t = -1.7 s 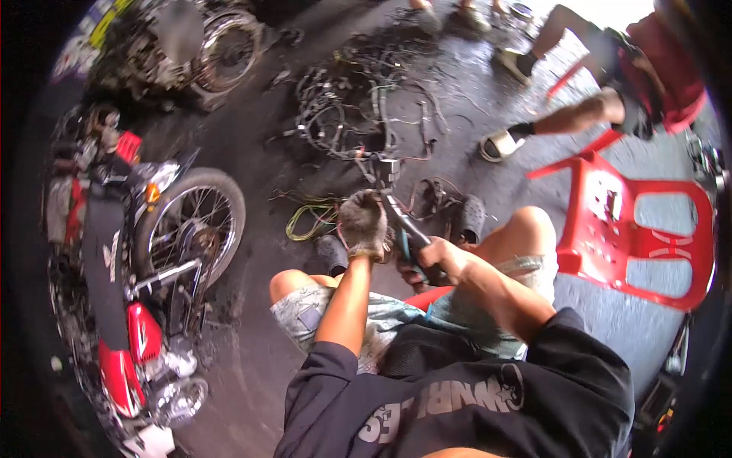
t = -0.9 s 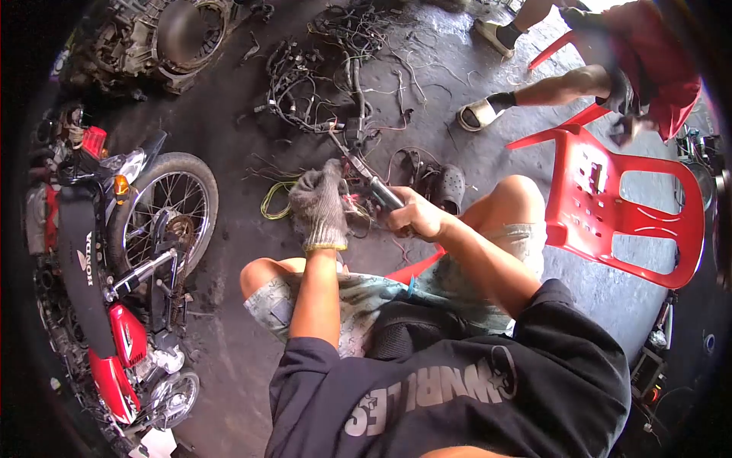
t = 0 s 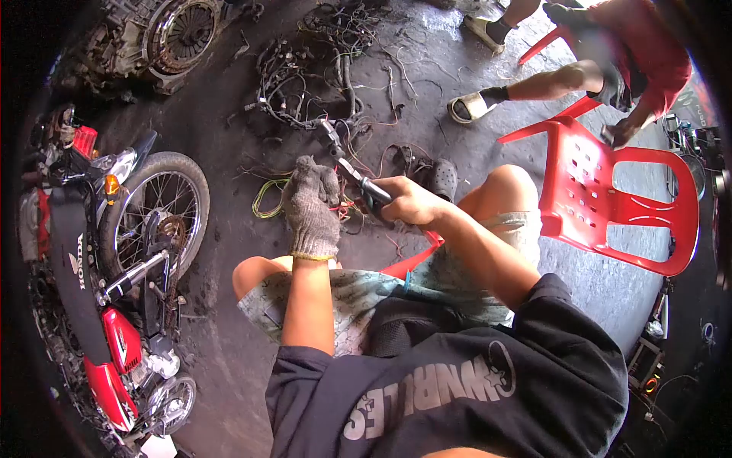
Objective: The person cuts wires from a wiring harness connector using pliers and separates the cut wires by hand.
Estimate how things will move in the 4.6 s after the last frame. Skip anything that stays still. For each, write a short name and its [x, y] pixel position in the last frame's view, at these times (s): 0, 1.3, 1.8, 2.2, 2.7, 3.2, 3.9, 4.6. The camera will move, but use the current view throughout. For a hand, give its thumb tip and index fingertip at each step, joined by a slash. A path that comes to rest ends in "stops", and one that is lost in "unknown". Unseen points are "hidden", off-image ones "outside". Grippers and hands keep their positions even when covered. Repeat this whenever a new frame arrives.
cutting pliers with dark handles: [366, 187] [353, 186] [366, 189] [362, 184] [361, 184] [365, 208] [369, 207] [429, 184]
black connector with wires: [335, 147] [339, 152] [347, 150] [348, 149] [348, 138] [346, 150] [330, 164] [445, 147]
left hand: [302, 160]/[317, 181] [319, 163]/[328, 169] [341, 158]/[353, 167] [341, 152]/[358, 158] [300, 152]/[330, 160] [296, 149]/[314, 169] [299, 153]/[314, 172] [286, 167]/[289, 175]
right hand: [384, 218]/[361, 202] [379, 225]/[368, 210] [369, 212]/[378, 192] [372, 200]/[378, 181] [373, 205]/[379, 189] [379, 241]/[366, 237] [381, 235]/[387, 213] [437, 223]/[431, 197]

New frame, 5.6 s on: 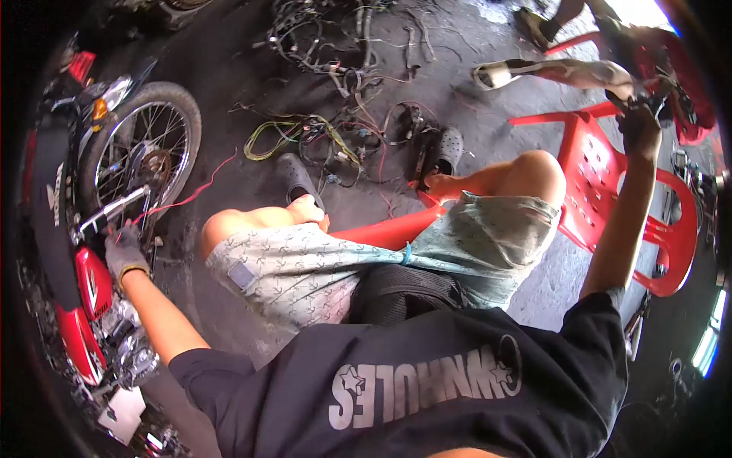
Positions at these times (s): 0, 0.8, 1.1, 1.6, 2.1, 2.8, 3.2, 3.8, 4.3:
cutting pliers with dark handles: [652, 105] [557, 78] [557, 75] [569, 70] [548, 52] [527, 56] [524, 75] [514, 71] [409, 102]
black connector with wires: [646, 87] [584, 53] [586, 57] [589, 44] [581, 41] [561, 38] [555, 49] [547, 46] [428, 34]
long red wire piece: [192, 197] [245, 174] stops
red wire piece: hidden hidden [366, 110] [371, 116] [352, 62] [160, 259] [205, 265] [239, 294] [239, 294]
left hand: [113, 231]/[115, 225] [234, 301]/[238, 295] [178, 197]/[181, 188] [381, 123]/[394, 129] [356, 83]/[350, 75] [165, 270]/[166, 265] [187, 277]/[182, 274] [207, 196]/[194, 188] [390, 88]/[385, 72]
right hand: [628, 108]/[625, 98] [537, 82]/[542, 84] [537, 84]/[539, 80] [555, 93]/[548, 76] [529, 68]/[526, 55] [506, 72]/[508, 69] [508, 81]/[510, 76] [497, 91]/[501, 76] [421, 146]/[395, 113]

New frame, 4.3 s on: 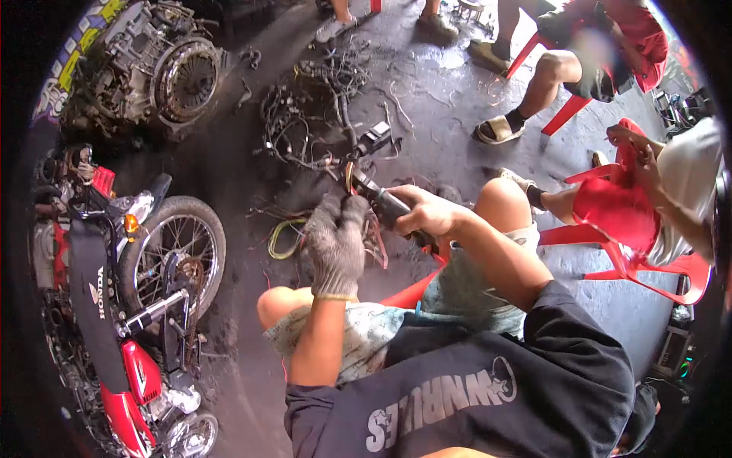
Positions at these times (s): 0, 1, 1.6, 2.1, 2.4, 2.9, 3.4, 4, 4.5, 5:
cutting pliers with dark handles: [379, 197] [362, 210] [399, 154] [383, 174] [387, 170] stops
black connector with wires: [374, 137] [332, 171] [383, 175] [374, 195] [376, 192] [378, 188] [377, 191] [375, 193] [375, 190] [364, 178]
left hand: [355, 196]/[351, 182] [299, 204]/[303, 200] [370, 217]/[374, 213] [365, 217]/[359, 217] [366, 216]/[357, 213] [359, 212]/[355, 211] [356, 215]/[353, 212] [353, 211]/[351, 210] [360, 209]/[356, 204] [353, 199]/[359, 192]
right hand: [395, 230]/[372, 207] [372, 242]/[355, 216] [379, 174]/[381, 160] [373, 207]/[380, 171] [375, 198]/[384, 166] [375, 193]/[386, 162] stops

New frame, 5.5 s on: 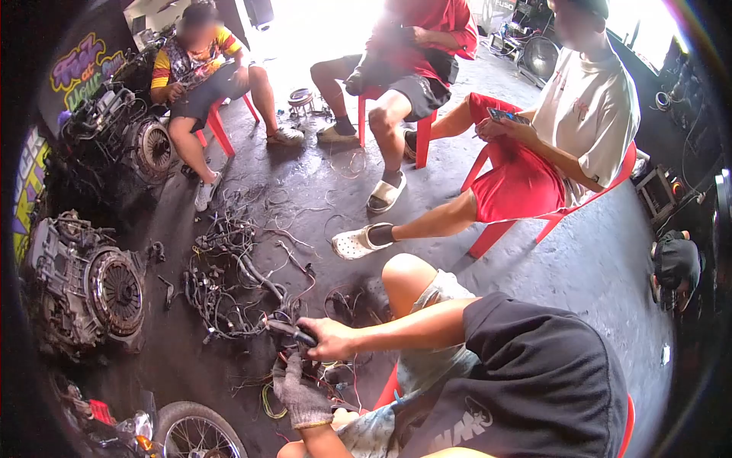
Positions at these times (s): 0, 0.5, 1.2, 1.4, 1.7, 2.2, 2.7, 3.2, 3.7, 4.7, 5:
cutting pliers with dark handles: [293, 333] [310, 365] [308, 348] [302, 343] [316, 343] [327, 355] [312, 383] [320, 406] [324, 388] [289, 366] [293, 416]
black connector with wires: [286, 342] [303, 362] [287, 340] [286, 335] [288, 335] [298, 347] [291, 356] [289, 383] [297, 368] [267, 340] [261, 392]
left hand: [291, 356]/[295, 347] [288, 357]/[300, 354] [295, 332]/[299, 340] [297, 328]/[299, 337] [300, 327]/[301, 337] [305, 338]/[303, 347] [285, 373]/[286, 375] [293, 404]/[296, 402] [295, 385]/[301, 383] [261, 356]/[263, 355] [263, 409]/[271, 407]
right hand: [309, 353]/[298, 327] [326, 381]/[301, 354] [377, 146]/[373, 137] [384, 133]/[381, 126] [422, 165]/[418, 158] [408, 216]/[406, 210] [365, 269]/[356, 254] unknown

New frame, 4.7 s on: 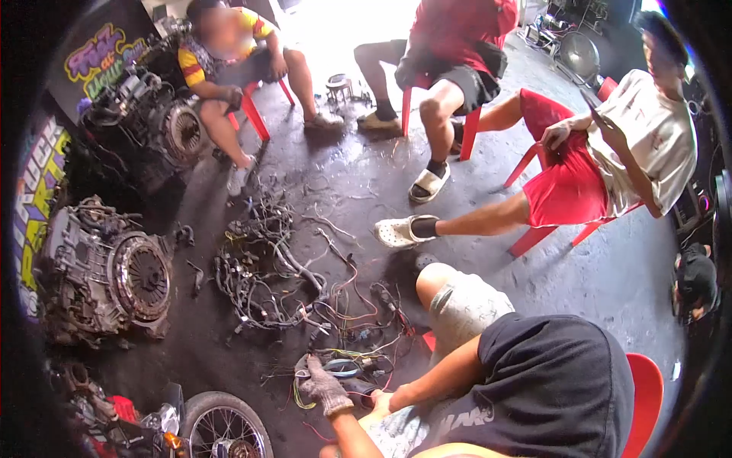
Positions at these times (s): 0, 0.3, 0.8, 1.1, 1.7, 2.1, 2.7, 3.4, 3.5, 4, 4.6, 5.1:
cutting pliers with dark handles: [340, 368] [341, 418] [400, 403] [366, 379] [312, 404] [325, 400] [331, 366] [338, 383] [327, 377] [316, 377] [324, 389] [320, 362]
black connector with wires: [317, 341] [310, 395] [366, 398] [329, 417] [301, 429] [276, 411] [295, 388] [342, 393] [331, 390] [317, 392] [325, 399] [323, 380]
left hand: [310, 358]/[311, 356] [311, 413]/[318, 410] [381, 388]/[378, 386] [303, 422]/[319, 414] [297, 440]/[302, 426] [297, 434]/[298, 425] [313, 413]/[312, 406] [373, 389]/[356, 387] [359, 394]/[345, 389] [351, 415]/[339, 403] [355, 395]/[342, 390] [355, 397]/[338, 387]

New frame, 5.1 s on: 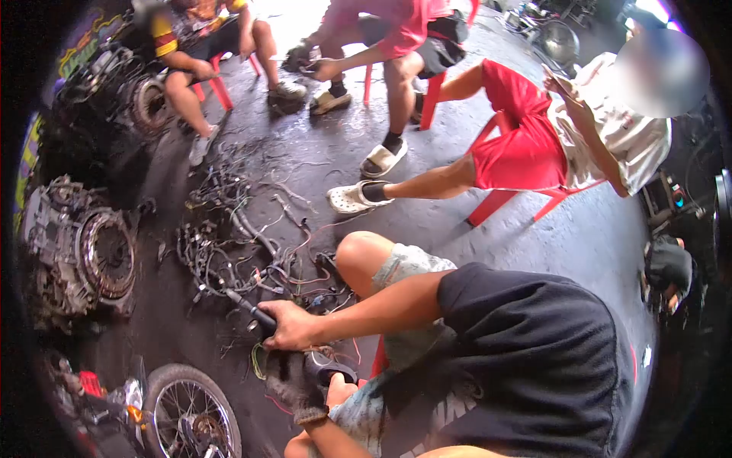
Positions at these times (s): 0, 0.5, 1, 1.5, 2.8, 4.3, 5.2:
cutting pliers with dark handles: [256, 313] [259, 328] [262, 311] [260, 332] [279, 371] [267, 326] [281, 357]
black connector with wires: [261, 333] [263, 345] [265, 328] [267, 347] [230, 358] [216, 353] [234, 342]
left hand: [294, 354]/[279, 344] [292, 355]/[282, 350] [282, 366]/[277, 351] [288, 360]/[278, 356] [257, 383]/[255, 383] [247, 378]/[249, 382] [257, 375]/[251, 373]
right hand: [268, 342]/[259, 318] [278, 354]/[265, 332] [266, 344]/[260, 325] [274, 358]/[264, 342] [307, 372]/[287, 374] [284, 353]/[272, 329] [303, 369]/[277, 352]

